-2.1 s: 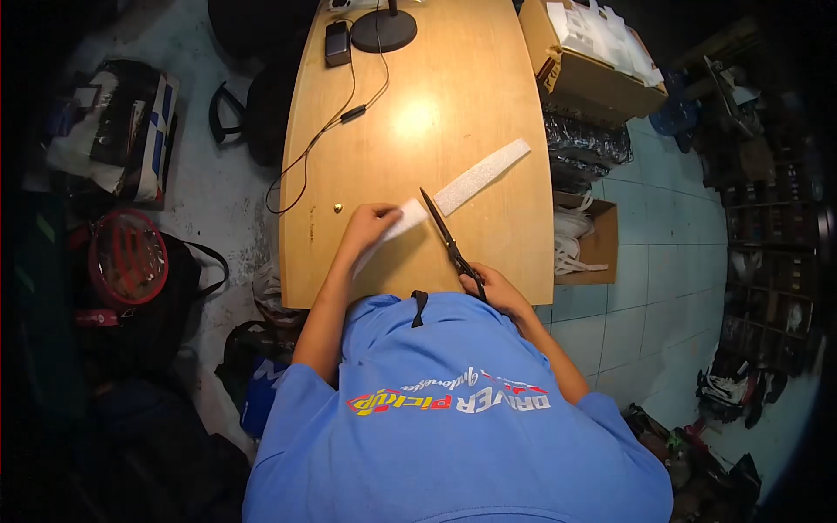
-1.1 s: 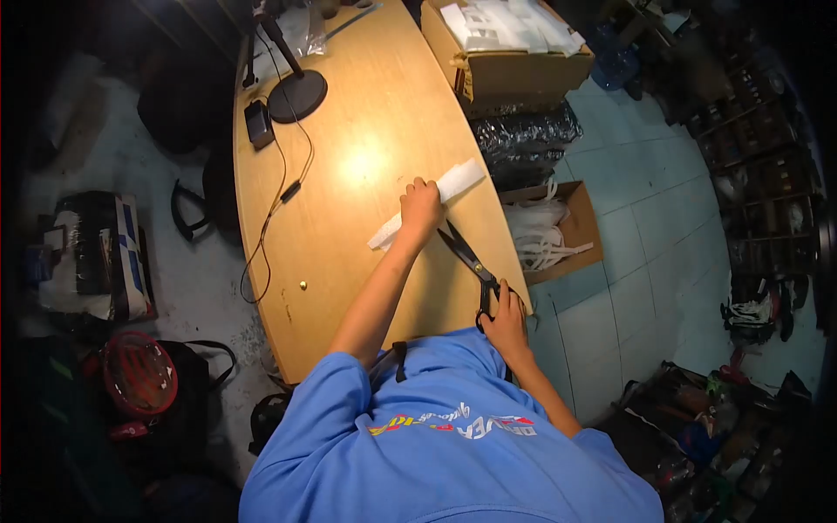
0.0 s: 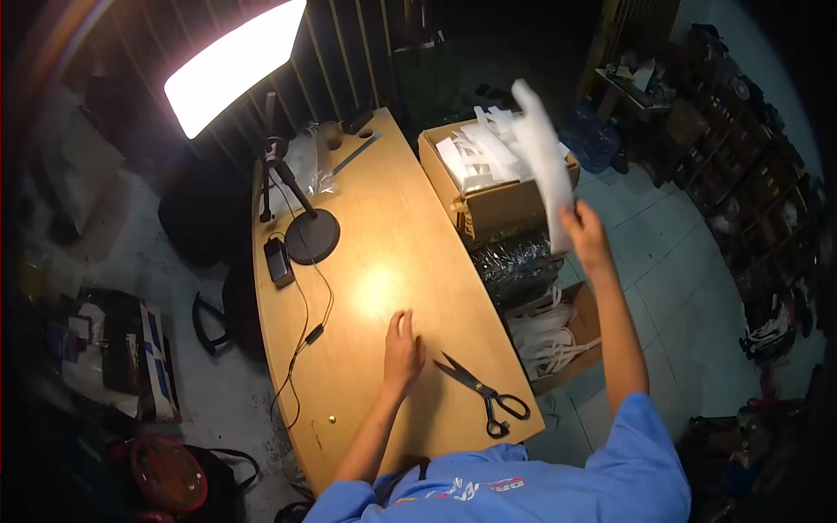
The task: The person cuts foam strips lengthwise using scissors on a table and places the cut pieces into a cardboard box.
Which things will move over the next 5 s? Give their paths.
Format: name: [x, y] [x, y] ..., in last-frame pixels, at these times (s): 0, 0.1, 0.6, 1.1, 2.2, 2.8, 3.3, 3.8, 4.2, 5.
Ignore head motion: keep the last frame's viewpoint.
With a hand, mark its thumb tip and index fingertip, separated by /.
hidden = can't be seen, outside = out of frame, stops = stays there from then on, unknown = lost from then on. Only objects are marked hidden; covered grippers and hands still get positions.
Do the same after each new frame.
black scissors: [485, 392] [485, 392] [485, 392] [485, 392] [485, 392] [485, 392] [485, 392] [485, 392] [485, 392] [498, 424]
white foam strip pieces: [545, 160] [539, 109] [513, 131] hidden hidden hidden hidden hidden hidden hidden
long white foam strip: hidden hidden hidden hidden [532, 360] [612, 368] [516, 472] [428, 431] [432, 437] [409, 442]
left hand: [417, 339]/[410, 313] [406, 348]/[398, 325] [403, 349]/[396, 326] [399, 346]/[395, 328] [464, 423]/[443, 411] [479, 432]/[471, 420] [506, 445]/[509, 430] [379, 456]/[385, 450] [428, 446]/[421, 438] [415, 445]/[405, 438]
right hand: [561, 211]/[561, 217] [550, 153]/[544, 151] [539, 136]/[551, 133] [566, 387]/[566, 387] [531, 369]/[530, 368] [638, 357]/[630, 352] [553, 514]/[562, 482] [462, 423]/[456, 416] [449, 429]/[437, 425] [507, 442]/[504, 434]

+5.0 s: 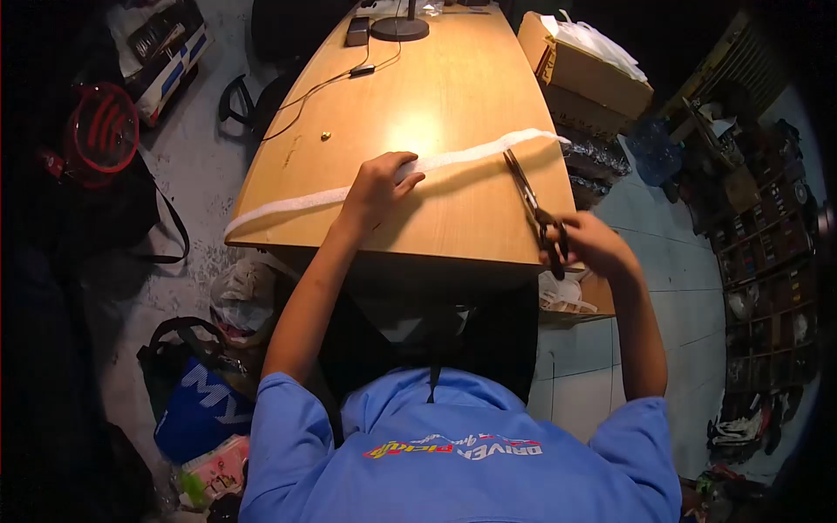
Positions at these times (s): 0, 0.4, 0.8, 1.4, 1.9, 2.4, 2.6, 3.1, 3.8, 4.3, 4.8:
black scissors: [538, 213] [494, 264] [483, 249] [443, 236] [528, 287] [596, 283] [579, 259] [504, 169] [498, 179] stops
long white foam strip: [416, 166] [430, 177] [433, 188] [404, 184] [410, 97] [475, 153] [457, 145] [381, 149] [390, 178] [394, 185] [434, 128]
left hand: [421, 177]/[414, 158] [444, 186]/[435, 167] [449, 196]/[443, 178] [416, 191]/[409, 175] [545, 73]/[532, 60] [546, 134]/[543, 128] [531, 124]/[527, 121] [480, 113]/[468, 114] [503, 152]/[518, 118] [520, 163]/[526, 125] [529, 133]/[530, 81]
right hand: [548, 230]/[541, 233] [524, 291]/[504, 289] [500, 275]/[489, 284] [453, 261]/[450, 271] [572, 325]/[542, 316] [622, 318]/[601, 308] [581, 292]/[589, 271] [507, 209]/[516, 185] [544, 159]/[548, 132] [538, 165]/[540, 144] [543, 116]/[542, 97]

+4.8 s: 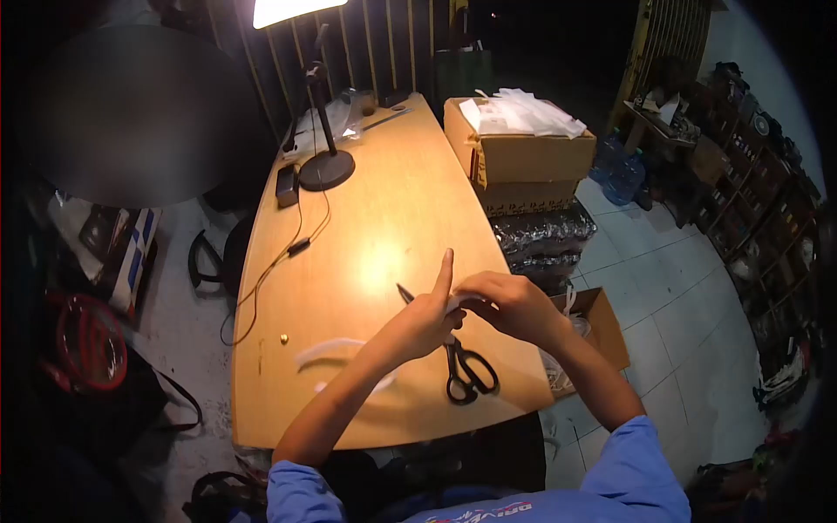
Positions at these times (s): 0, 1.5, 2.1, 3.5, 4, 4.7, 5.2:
long white foam strip: [366, 350] [511, 101] [521, 104] hidden hidden hidden hidden
long white foam strip: hidden hidden hidden [581, 311] [548, 359] [359, 382] [359, 380]
left hand: [461, 318]/[449, 253] [386, 280]/[386, 262] [384, 282]/[386, 266] [368, 280]/[365, 270] [505, 437]/[497, 400] [258, 429]/[255, 427] [295, 389]/[291, 372]
right hand: [466, 309]/[460, 290] [533, 102]/[540, 116] [565, 121]/[571, 139] [598, 326]/[599, 325] [588, 376]/[585, 340] [497, 322]/[499, 317] [477, 326]/[472, 306]

